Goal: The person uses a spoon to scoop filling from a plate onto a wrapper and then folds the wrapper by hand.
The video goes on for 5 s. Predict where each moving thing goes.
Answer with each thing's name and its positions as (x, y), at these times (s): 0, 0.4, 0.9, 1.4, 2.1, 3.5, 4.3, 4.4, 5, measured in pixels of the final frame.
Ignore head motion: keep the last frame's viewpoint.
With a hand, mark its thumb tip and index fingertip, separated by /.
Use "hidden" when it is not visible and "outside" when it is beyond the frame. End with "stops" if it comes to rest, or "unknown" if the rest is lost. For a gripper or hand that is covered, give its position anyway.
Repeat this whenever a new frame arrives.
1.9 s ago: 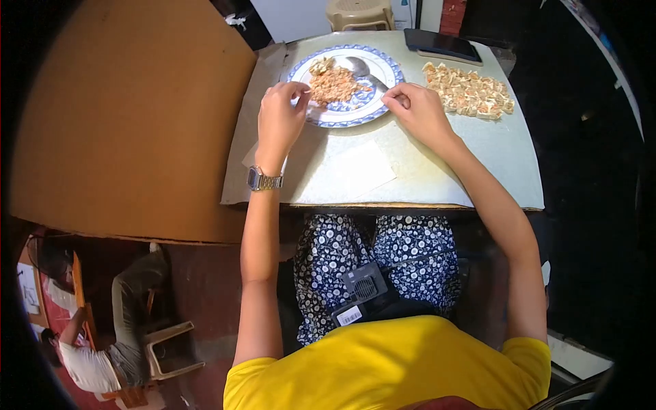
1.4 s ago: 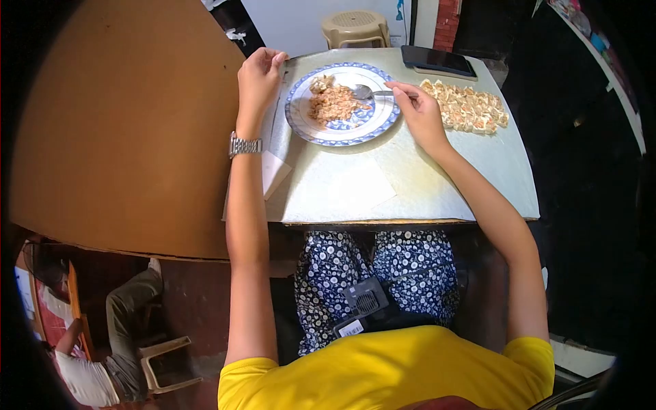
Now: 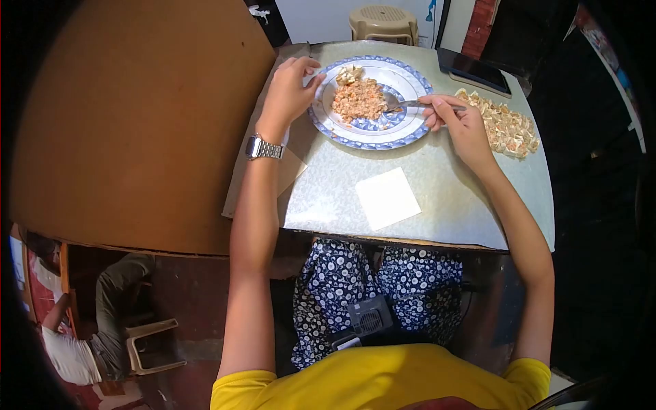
metal spoon: (408, 104) (407, 102) (387, 109) (412, 78) (387, 102) (395, 91) (379, 88) (380, 90) (385, 83)
left hand: (323, 76)/(316, 68) (345, 84)/(346, 72) (345, 76)/(342, 69) (331, 84)/(327, 72) (346, 121)/(334, 87) (332, 90)/(335, 84) (320, 91)/(342, 78) stops
right hand: (436, 100)/(419, 100) (442, 94)/(422, 95) (413, 148)/(396, 126) (439, 95)/(427, 83) (412, 122)/(402, 110) (423, 129)/(413, 103) (409, 112)/(395, 96) (409, 113)/(396, 98) (414, 107)/(401, 91)

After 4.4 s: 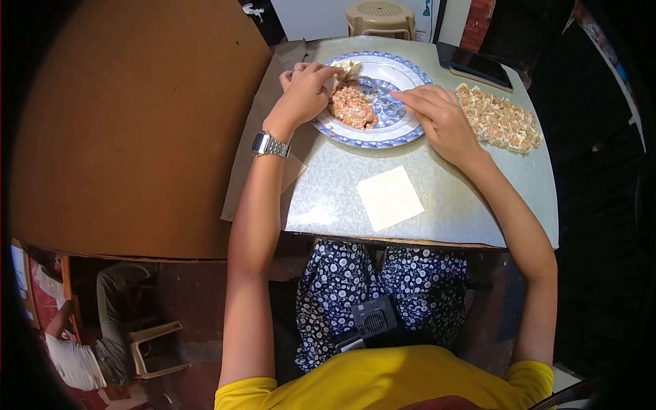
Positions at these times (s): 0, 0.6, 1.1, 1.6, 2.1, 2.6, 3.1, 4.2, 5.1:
metal spoon: (379, 87) (385, 80) (372, 87) (369, 105) (376, 87) (390, 69) (397, 80) (403, 76) (394, 106)
small folded dumpling: (348, 70) (348, 70) (348, 70) (348, 70) (348, 70) (351, 70) (357, 76) stops
left hand: (320, 90)/(341, 75) (320, 89)/(339, 73) (316, 87)/(339, 71) (317, 90)/(342, 78) (339, 84)/(331, 67) (342, 80)/(339, 59) (347, 83)/(346, 56) (328, 83)/(325, 77) (344, 119)/(344, 85)
right hand: (410, 110)/(396, 95) (415, 104)/(401, 88) (402, 110)/(392, 96) (392, 129)/(382, 114) (408, 112)/(397, 97) (416, 90)/(408, 79) (422, 84)/(409, 82) (450, 80)/(429, 76) (447, 96)/(423, 101)

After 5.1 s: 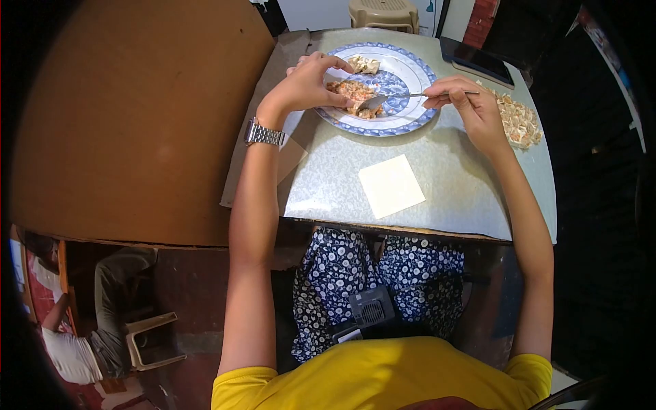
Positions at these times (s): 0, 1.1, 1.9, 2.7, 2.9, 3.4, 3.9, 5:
metal spoon: (398, 95) (409, 87) (417, 84) (421, 86) (420, 92) (414, 92) (412, 92) (413, 135)
portion of orange minced filling: hidden (371, 111) (383, 112) (384, 112) (383, 111) (383, 113) (376, 113) (385, 167)
left hand: (347, 108)/(347, 74) (351, 113)/(359, 67) (352, 111)/(362, 69) (358, 115)/(364, 69) (365, 116)/(372, 70) (366, 118)/(371, 74) (363, 113)/(364, 65) (357, 69)/(352, 47)
right hand: (451, 87)/(427, 92) (462, 83)/(442, 84) (471, 78)/(450, 81) (471, 75)/(449, 77) (462, 76)/(444, 86) (458, 72)/(437, 82) (455, 67)/(434, 78) (454, 79)/(437, 101)

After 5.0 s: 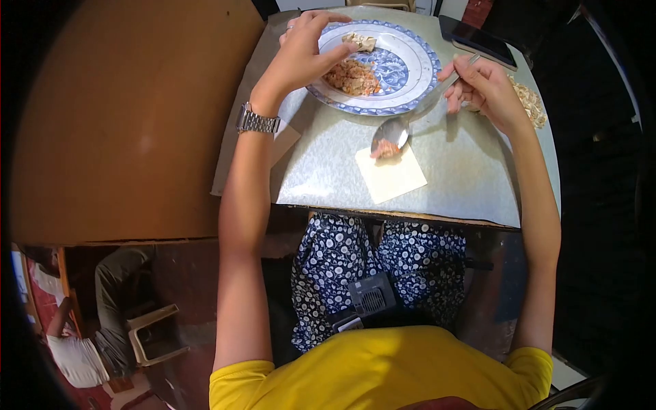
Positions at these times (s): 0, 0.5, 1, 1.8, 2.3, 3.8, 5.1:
metal spoon: (414, 115) (413, 135) (463, 132) (459, 180) (465, 155) (465, 201) (462, 180)
portion of orange minced filling: (385, 150) (388, 170) (387, 175) (391, 174) (397, 166) stops
left hand: (353, 46)/(347, 23) (342, 50)/(338, 21) (347, 141)/(342, 120) (367, 173)/(369, 158) (367, 168)/(376, 134) (372, 156)/(367, 143) (365, 163)/(364, 150)
right hand: (459, 57)/(440, 80) (466, 104)/(453, 110) (543, 130)/(519, 114) (523, 172)/(516, 150) (540, 159)/(525, 138) (515, 218)/(515, 222) (502, 184)/(516, 194)

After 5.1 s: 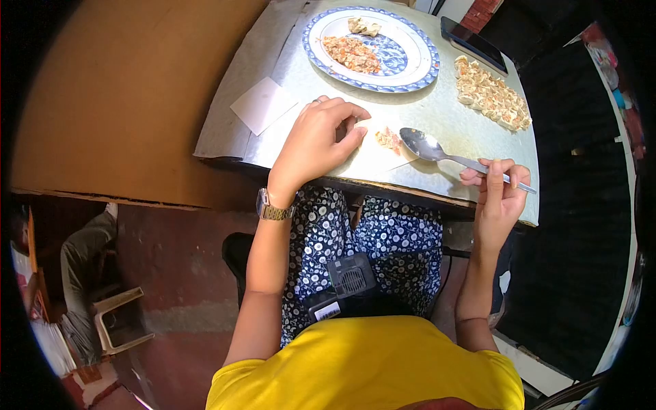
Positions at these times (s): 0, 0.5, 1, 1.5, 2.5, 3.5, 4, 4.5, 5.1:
metal spoon: (454, 158) (430, 153) (429, 169) (429, 160) (444, 162) (438, 148) (446, 139) stops
left hand: (363, 132)/(362, 120) (364, 130)/(362, 118) (364, 130)/(362, 120) (363, 130)/(362, 120) (363, 130)/(361, 119) (360, 129)/(361, 119) (386, 271)/(372, 237) (393, 300)/(385, 264) (392, 305)/(392, 279)
right hand: (492, 164)/(503, 174) (472, 152)/(485, 165) (468, 161)/(482, 173) (468, 155)/(480, 164) (481, 159)/(496, 169) (476, 148)/(488, 158) (488, 145)/(494, 152) (483, 146)/(490, 153) (482, 148)/(493, 154)

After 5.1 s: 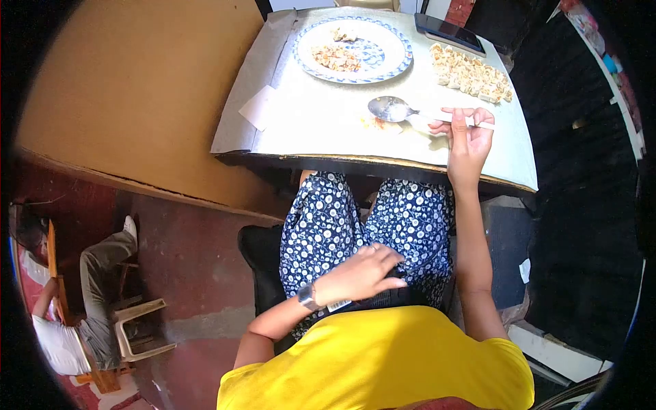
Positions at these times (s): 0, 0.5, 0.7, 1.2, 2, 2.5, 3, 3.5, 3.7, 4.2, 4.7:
metal spoon: (424, 114) (416, 136) (418, 136) (413, 144) (419, 117) (405, 120) (411, 117) (382, 46) (377, 47) (374, 49) (383, 50)
left hand: (401, 285)/(401, 261) (341, 109)/(332, 103) (354, 112)/(341, 108) (351, 114)/(339, 111) (350, 113)/(337, 110) (347, 116)/(337, 109) (348, 116)/(336, 111) (346, 114)/(337, 110) (346, 114)/(338, 109) (345, 115)/(337, 108) (340, 108)/(333, 88)
right hand: (456, 111)/(469, 115) (448, 129)/(466, 132) (449, 131)/(468, 136) (441, 139)/(460, 144) (448, 110)/(463, 113) (434, 111)/(449, 117) (441, 107)/(456, 111) (407, 36)/(414, 39) (397, 41)/(403, 40) (390, 35)/(398, 35) (391, 27)/(401, 30)

